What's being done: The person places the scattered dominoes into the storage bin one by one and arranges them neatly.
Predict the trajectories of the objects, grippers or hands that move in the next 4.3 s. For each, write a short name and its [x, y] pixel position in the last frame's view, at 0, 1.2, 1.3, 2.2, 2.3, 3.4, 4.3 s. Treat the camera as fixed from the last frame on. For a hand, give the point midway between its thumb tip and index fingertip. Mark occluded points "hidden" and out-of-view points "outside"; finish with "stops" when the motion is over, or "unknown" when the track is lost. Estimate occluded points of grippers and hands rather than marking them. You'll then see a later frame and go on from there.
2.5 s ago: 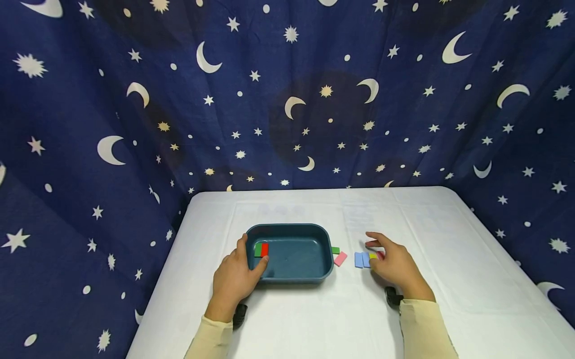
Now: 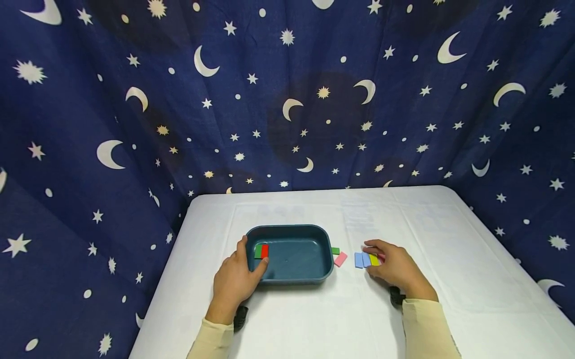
light blue domino: [367, 259] [366, 259] [366, 258] [367, 256] [367, 256] [366, 254] [360, 248]
right hand: [376, 257] [375, 256] [375, 256] [376, 253] [376, 253] [373, 251] [365, 244]

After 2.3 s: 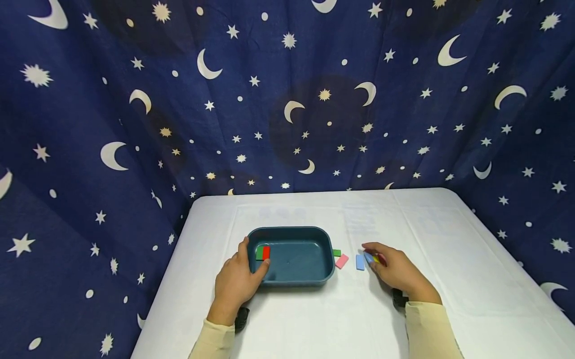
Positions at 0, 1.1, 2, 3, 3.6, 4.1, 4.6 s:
light blue domino: [368, 257] [367, 256] [361, 250] [312, 226] [284, 233] [275, 246] [271, 250]
right hand: [377, 254] [375, 253] [366, 245] [317, 223] [290, 231] [280, 244] [278, 248]

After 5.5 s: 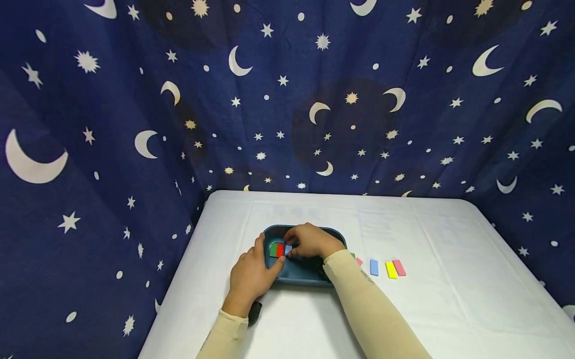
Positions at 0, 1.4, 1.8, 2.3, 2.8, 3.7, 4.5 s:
right hand: [295, 249] [296, 252] [295, 252] [294, 251] [293, 252] [301, 245] [336, 243]

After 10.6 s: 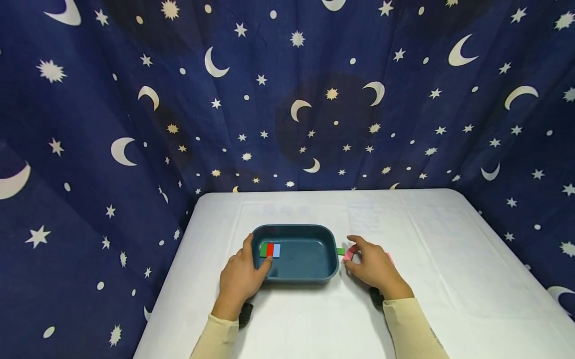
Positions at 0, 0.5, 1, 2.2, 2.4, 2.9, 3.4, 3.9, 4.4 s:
pink domino: [349, 255] [349, 254] [349, 254] [338, 224] [328, 218] [300, 219] [282, 228] [278, 237] [281, 242]
right hand: [357, 250] [357, 249] [357, 248] [346, 217] [334, 214] [306, 215] [288, 226] [285, 237] [287, 241]

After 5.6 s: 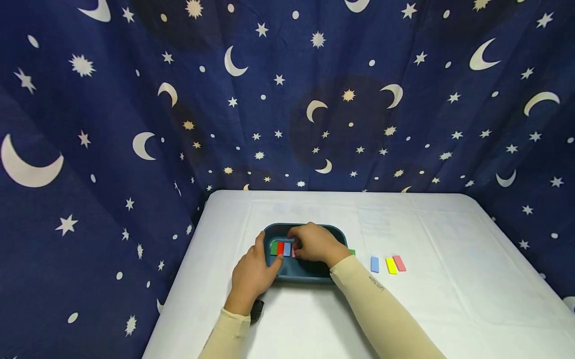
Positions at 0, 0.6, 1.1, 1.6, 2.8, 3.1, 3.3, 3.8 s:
right hand: [301, 247] [301, 249] [299, 249] [298, 247] [332, 229] [354, 228] [366, 228] [372, 233]

